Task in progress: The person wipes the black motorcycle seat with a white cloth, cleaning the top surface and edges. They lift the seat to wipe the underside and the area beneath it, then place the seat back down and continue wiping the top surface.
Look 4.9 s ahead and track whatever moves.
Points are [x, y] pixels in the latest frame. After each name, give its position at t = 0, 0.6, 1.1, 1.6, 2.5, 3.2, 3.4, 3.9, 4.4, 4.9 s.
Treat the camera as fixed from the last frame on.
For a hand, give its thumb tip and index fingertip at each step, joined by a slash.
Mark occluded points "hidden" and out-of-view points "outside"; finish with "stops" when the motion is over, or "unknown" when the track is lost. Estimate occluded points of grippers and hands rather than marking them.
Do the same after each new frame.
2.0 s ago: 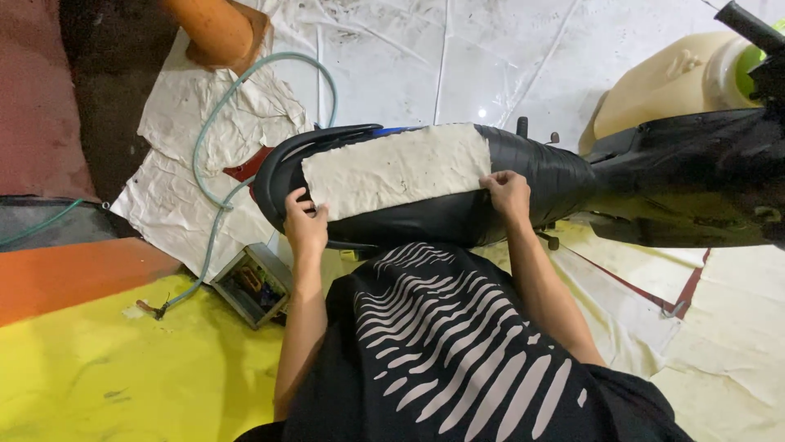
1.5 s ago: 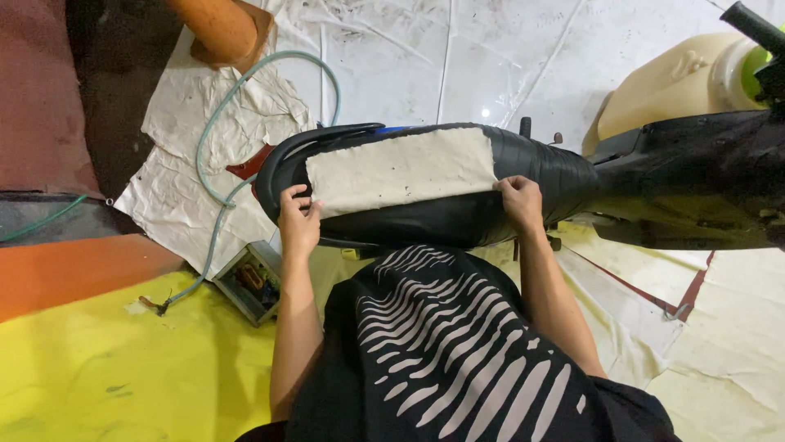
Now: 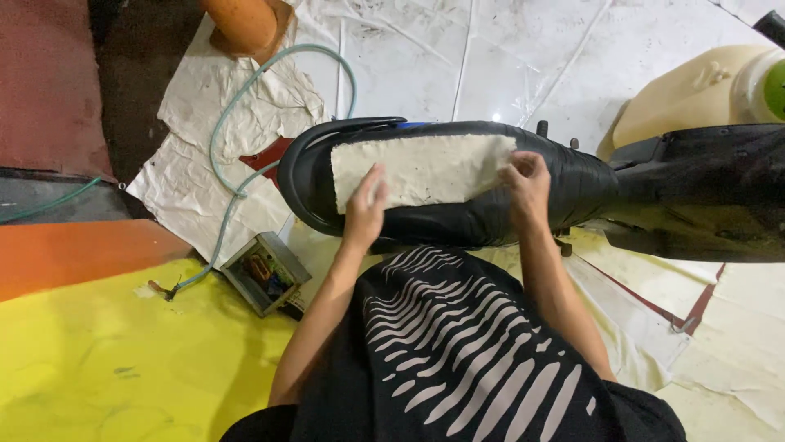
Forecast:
white cloth: [422, 171] [395, 166] [398, 170] [402, 174] [385, 183] [374, 166] [371, 163] [415, 171] [458, 184] [470, 203]
left hand: [387, 182]/[384, 163] [369, 173]/[371, 166] [377, 189]/[370, 170] [369, 175]/[360, 157] [378, 185]/[355, 153] [399, 189]/[394, 150] [383, 171]/[382, 142] [380, 172]/[398, 147] [452, 206]/[428, 169] [476, 223]/[459, 190]
right hand: [500, 170]/[511, 155] [425, 193]/[426, 182] [444, 184]/[448, 187] [440, 186]/[447, 190] [433, 198]/[431, 188] [444, 195]/[442, 184] [446, 195]/[444, 183] [452, 172]/[433, 169] [465, 183]/[466, 168] [524, 187]/[470, 182]

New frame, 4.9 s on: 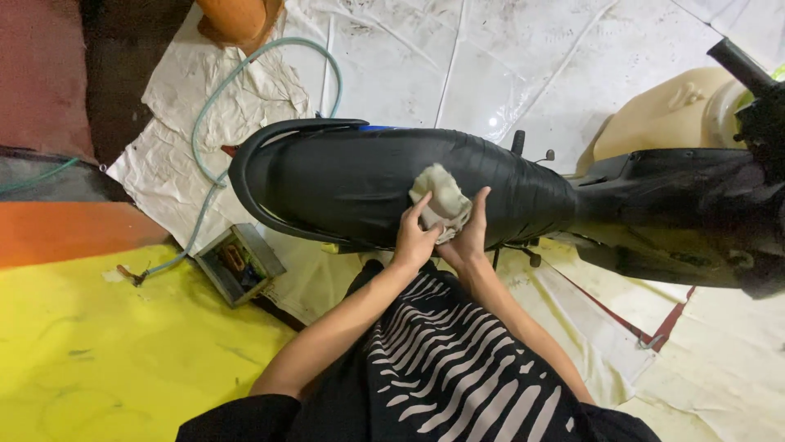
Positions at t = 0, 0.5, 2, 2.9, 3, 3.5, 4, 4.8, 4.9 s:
white cloth: [440, 201] [509, 176] [545, 178] [381, 220] [395, 221] [419, 214] [550, 191] [439, 177] [499, 173]
left hand: [447, 221]/[430, 190] [407, 204]/[395, 178] [330, 186]/[318, 170] [328, 186]/[317, 167] [328, 187]/[317, 168] [327, 186]/[316, 167] [324, 186]/[313, 167] [309, 177]/[296, 161] [311, 179]/[294, 164]
right hand: [490, 184]/[439, 181] [510, 182]/[518, 172] [555, 198]/[557, 176] [381, 240]/[376, 221] [397, 240]/[391, 221] [434, 226]/[421, 211] [540, 198]/[546, 188] [451, 194]/[445, 180] [514, 177]/[512, 166]

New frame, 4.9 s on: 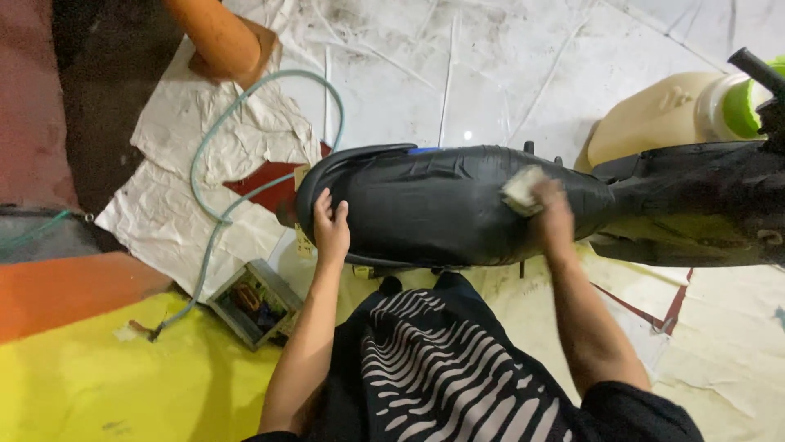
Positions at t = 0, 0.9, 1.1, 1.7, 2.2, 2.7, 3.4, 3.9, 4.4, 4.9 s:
white cloth: [522, 190] [427, 176] [528, 171] [534, 170] [375, 191] [559, 186] [362, 222] [504, 265] [594, 204] [359, 205]
left hand: [345, 202]/[327, 188] [357, 220]/[344, 209] [354, 221]/[341, 212] [358, 220]/[345, 212] [339, 211]/[339, 201] [331, 212]/[329, 202] [330, 209]/[334, 199] [332, 210]/[330, 199] [334, 210]/[332, 200] [329, 207]/[324, 198]
right hand: [538, 194]/[534, 183] [443, 186]/[431, 174] [536, 179]/[531, 172] [545, 183]/[541, 165] [381, 223]/[364, 210] [553, 204]/[552, 186] [365, 251]/[356, 245] [519, 283]/[505, 281] [583, 226]/[586, 199] [368, 236]/[353, 217]

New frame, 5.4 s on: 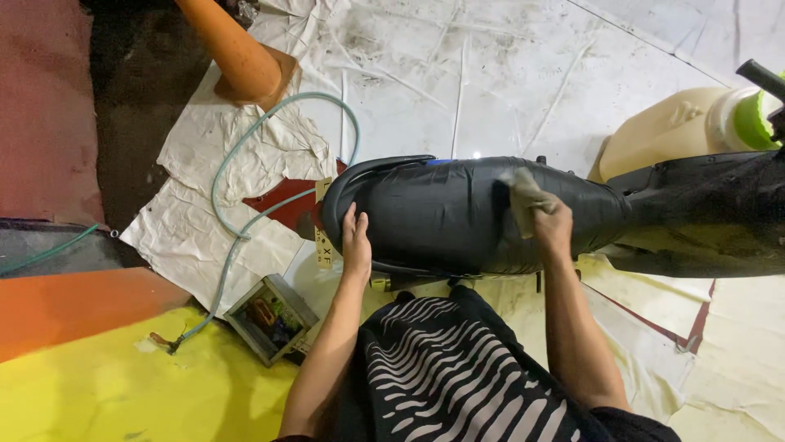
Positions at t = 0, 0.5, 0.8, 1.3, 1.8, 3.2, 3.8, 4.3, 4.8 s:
white cloth: [526, 200] [425, 224] [434, 222] [550, 157] [379, 218] [473, 174] [531, 187] [342, 210] [581, 207]
left hand: [364, 213]/[353, 202] [406, 217]/[396, 210] [427, 225]/[422, 217] [371, 211]/[354, 199] [336, 208]/[345, 200] [358, 222]/[340, 214] [349, 219]/[334, 215] [318, 204]/[316, 203] [311, 203]/[304, 197]
right hand: [529, 211]/[525, 195] [463, 222]/[476, 190] [433, 227]/[435, 211] [538, 171]/[546, 160] [377, 226]/[364, 212] [484, 186]/[481, 173] [534, 198]/[539, 182] [352, 224]/[332, 209] [569, 219]/[580, 205]

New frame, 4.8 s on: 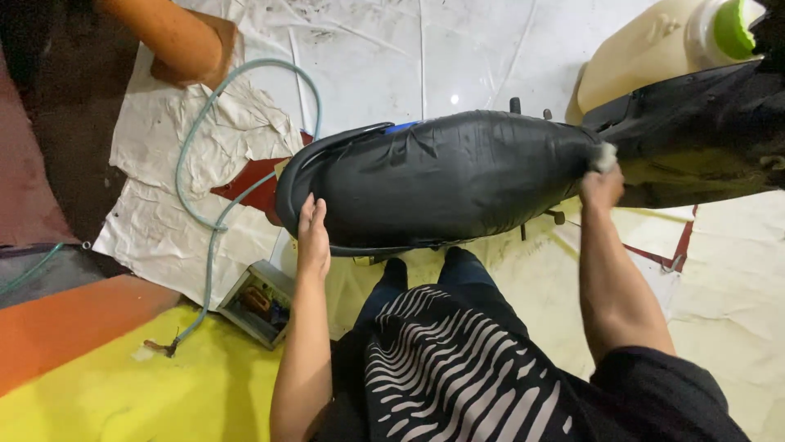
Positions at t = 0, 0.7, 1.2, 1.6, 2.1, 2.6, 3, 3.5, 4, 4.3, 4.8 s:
white cloth: [605, 158] [444, 130] [626, 144] [636, 165] [536, 225] [412, 228] [515, 113] [377, 230] [531, 118] [383, 195] [566, 178]
left hand: [321, 200]/[311, 194] [323, 215]/[302, 211] [341, 219]/[312, 218] [372, 220]/[343, 223] [389, 200]/[362, 198] [374, 208]/[358, 207] [382, 205]/[361, 204] [341, 183]/[351, 194] [364, 200]/[347, 203] [351, 192]/[346, 200] [364, 198]/[339, 195]
right hand: [593, 173]/[604, 156] [463, 139]/[454, 127] [631, 160]/[628, 143] [621, 180]/[642, 165] [511, 217]/[515, 216] [412, 234]/[405, 227] [520, 121]/[521, 112] [392, 246]/[371, 216] [531, 126]/[531, 114] [392, 214]/[366, 204] [577, 190]/[568, 176]

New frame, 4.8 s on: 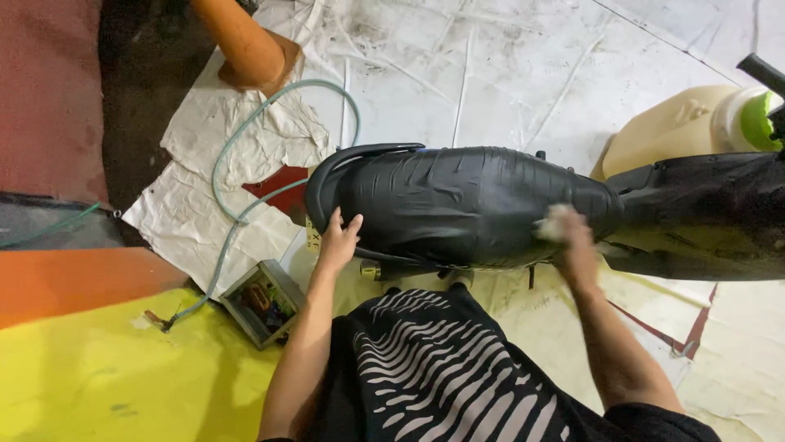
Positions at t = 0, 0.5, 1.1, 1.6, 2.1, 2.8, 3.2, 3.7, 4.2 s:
white cloth: [553, 223] [541, 201] [646, 203] outside outside [742, 280] [529, 252] [494, 233] [483, 233]
black motorcycle seat: [469, 206] [458, 193] [525, 184] [723, 182] [724, 214] [750, 223] stops
left hand: [360, 215]/[338, 210] [341, 194]/[326, 200] [468, 225]/[475, 158] [660, 271]/[683, 229] [712, 250]/[694, 241] [640, 239]/[642, 234] [550, 232]/[551, 227] [503, 228]/[502, 216] [495, 232]/[474, 220]
right hand: [562, 236]/[555, 222] [529, 206]/[541, 198] [646, 215]/[657, 196] [736, 267]/[755, 271] [775, 298]/outside [712, 310]/[763, 274] [518, 272]/[543, 242] [501, 240]/[510, 233] [477, 238]/[482, 222]

